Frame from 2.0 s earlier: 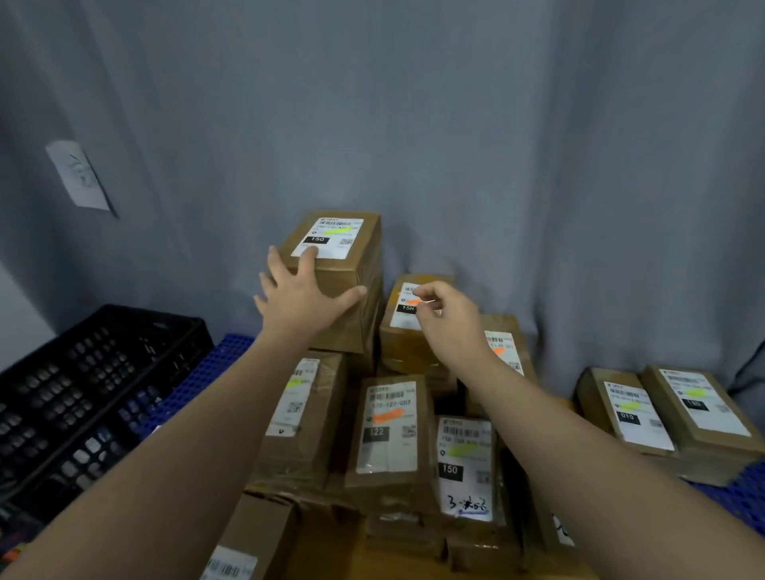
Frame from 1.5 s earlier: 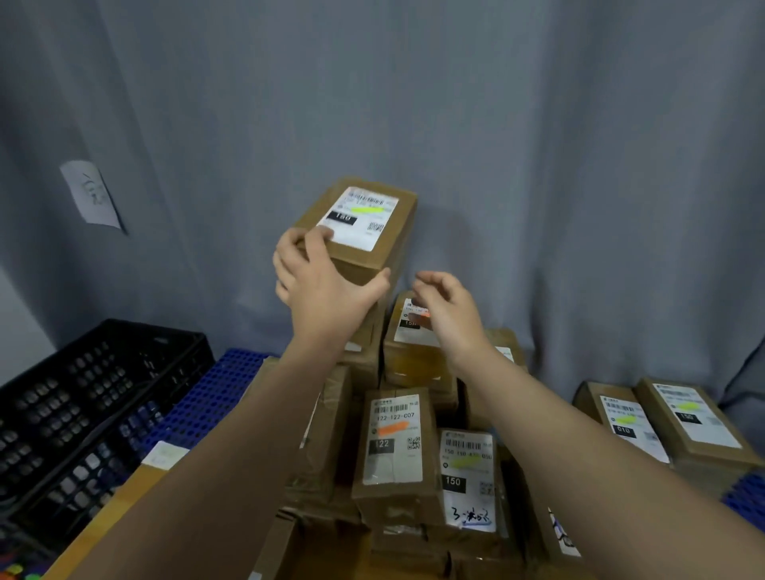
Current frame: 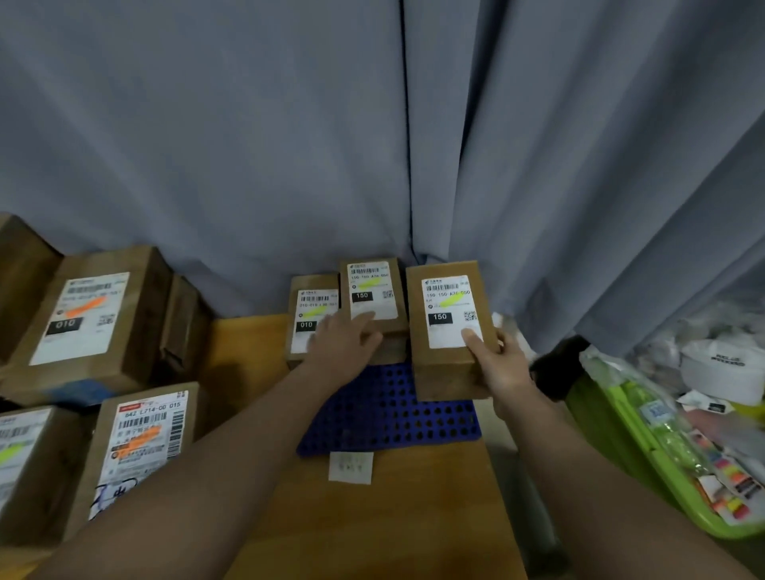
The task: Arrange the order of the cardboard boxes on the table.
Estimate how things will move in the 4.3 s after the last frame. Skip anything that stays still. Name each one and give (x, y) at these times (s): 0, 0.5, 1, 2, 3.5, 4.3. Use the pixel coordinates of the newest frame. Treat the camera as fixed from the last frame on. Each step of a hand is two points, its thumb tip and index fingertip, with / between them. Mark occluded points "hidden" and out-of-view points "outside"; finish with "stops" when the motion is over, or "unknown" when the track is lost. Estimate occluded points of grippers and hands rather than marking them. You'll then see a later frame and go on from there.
tall cardboard box, 150 label with yellow sticker: (449, 325) (440, 306) (436, 304) (451, 298) stops
small cardboard box, 150 label with handwriting: (30, 472) (30, 472) (30, 472) (30, 472) (57, 352) (297, 311)
left hand: (380, 332)/(372, 311) (357, 341)/(352, 303) (362, 329)/(350, 293) outside outside (268, 331)/(247, 316)
right hand: (464, 327)/(481, 326) (458, 300)/(477, 311) (454, 298)/(479, 289) (20, 394)/(22, 356) outside (323, 349)/(331, 318)

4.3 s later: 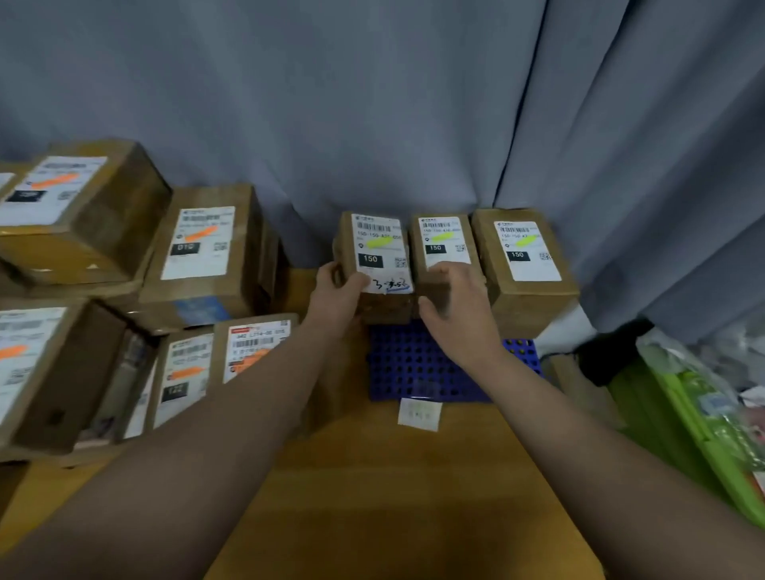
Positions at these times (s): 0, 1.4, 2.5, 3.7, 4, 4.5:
small cardboard box, 150 label with handwriting: (377, 263) (387, 251) stops
large cardboard box, 010 label with yellow sticker: outside outside (20, 327) (257, 195) (388, 197) (521, 216)
left hand: (364, 274)/(339, 259) (370, 247)/(358, 211) outside (30, 347)/outside (315, 293)/(258, 209) (525, 245)/(513, 205)
right hand: (421, 294)/(429, 265) (411, 244)/(412, 215) outside (87, 322)/(158, 217) (360, 280)/(419, 217) (594, 230)/(625, 210)

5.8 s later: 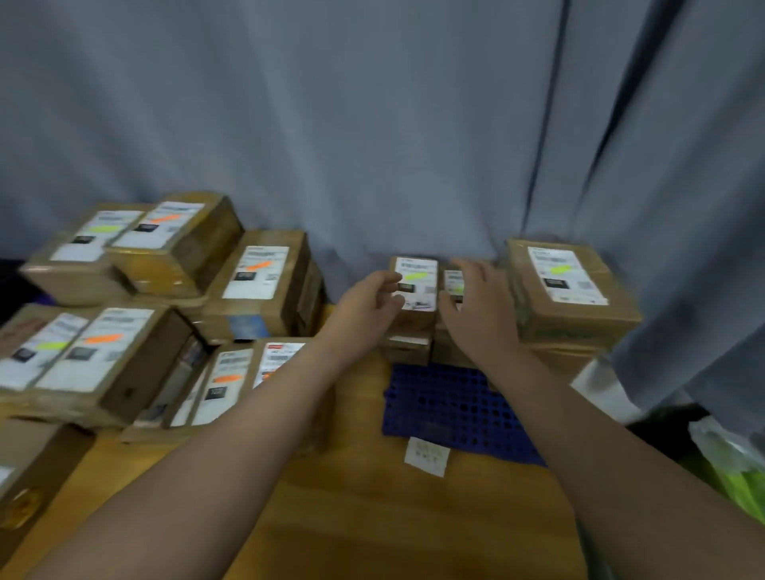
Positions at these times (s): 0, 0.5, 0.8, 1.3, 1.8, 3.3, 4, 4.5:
small cardboard box, 150 label with handwriting: (414, 293) (414, 293) (414, 293) (414, 293) (414, 293) hidden (383, 277) (388, 286)
wide cardboard box, 150 label with yellow sticker: (86, 249) (86, 249) (86, 249) (91, 241) (91, 241) (422, 261) (445, 253) (448, 283)
left hand: (402, 293)/(401, 274) (190, 303)/(199, 283) (84, 295)/(89, 274) (111, 258)/(81, 236) (115, 265)/(87, 237) (382, 283)/(390, 282) (379, 298)/(387, 290) (376, 299)/(379, 284)
right hand: (445, 292)/(453, 263) (232, 296)/(231, 283) (134, 291)/(133, 286) (115, 243)/(116, 243) (123, 247)/(121, 244) (447, 284)/(462, 270) (472, 275)/(495, 287) (491, 290)/(503, 327)

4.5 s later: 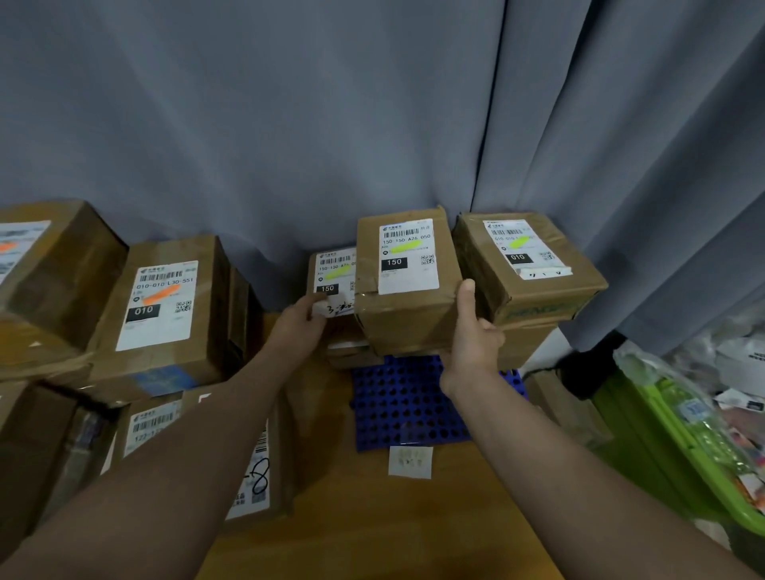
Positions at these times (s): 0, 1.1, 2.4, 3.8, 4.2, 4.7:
large cardboard box, 010 label with yellow sticker: (526, 265) (517, 260) (504, 243) stops
wide cardboard box, 150 label with yellow sticker: (408, 277) (424, 271) stops
narrow cardboard box, 122 label with orange sticker: hidden hidden hidden (24, 436) outside outside
left hand: (323, 307)/(322, 287) (346, 303)/(319, 297) (302, 328)/(292, 299) outside outside outside
right hand: (461, 280)/(472, 314) (465, 300)/(496, 248) (348, 326)/(338, 288) outside/(6, 428) outside outside

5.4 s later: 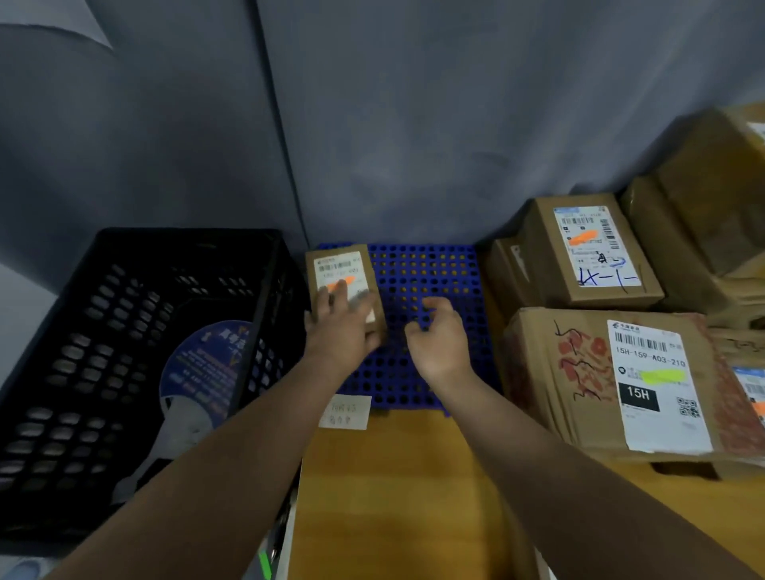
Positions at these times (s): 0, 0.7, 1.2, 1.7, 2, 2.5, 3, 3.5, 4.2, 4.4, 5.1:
narrow cardboard box, 122 label with orange sticker: (344, 291) (330, 258) (330, 268) (330, 268) (330, 268) (330, 268) (330, 268) (331, 266) (327, 261) (325, 259) (321, 265)
yellow-taped cardboard box, 15H label with orange sticker: (723, 191) (723, 191) (723, 191) (723, 191) (764, 176) outside (474, 214) (422, 254) (393, 257) (393, 257) (390, 265)
left hand: (378, 334)/(375, 290) (384, 270)/(371, 231) (596, 268)/(581, 226) outside/(741, 257) (751, 275)/(720, 238) (618, 303)/(587, 268) (403, 306)/(392, 280) (349, 308)/(339, 273) (335, 298)/(337, 273) (340, 290)/(332, 265) (518, 309)/(506, 277)
right hand: (411, 318)/(424, 296) (411, 276)/(424, 251) (685, 267)/(699, 226) outside outside outside (467, 253)/(537, 210) (382, 286)/(444, 248) (395, 291)/(397, 260) (388, 294)/(396, 260) (591, 282)/(588, 257)

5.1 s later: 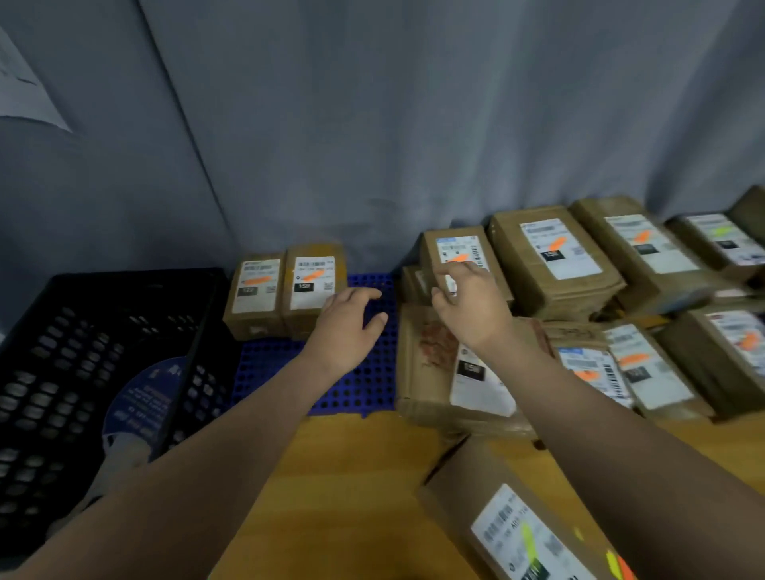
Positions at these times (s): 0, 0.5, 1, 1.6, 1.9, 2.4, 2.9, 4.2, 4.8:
wide cardboard box, 150 label with orange sticker: (556, 261) (551, 255) (529, 259) (539, 251) (557, 191) (352, 196) (350, 239) (382, 275) (372, 281)
left hand: (383, 310)/(379, 289) (506, 309)/(494, 286) (494, 327)/(481, 312) (538, 271)/(522, 276) (547, 264)/(528, 258) (332, 242)/(310, 237) (321, 273)/(307, 260) (358, 300)/(351, 290) (309, 318)/(299, 295)
right hand: (436, 288)/(437, 271) (547, 302)/(591, 268) (544, 277)/(592, 265) (569, 266)/(589, 267) (613, 241)/(651, 217) (414, 245)/(419, 219) (381, 259)/(397, 248) (396, 303)/(402, 272) (363, 297)/(381, 255)

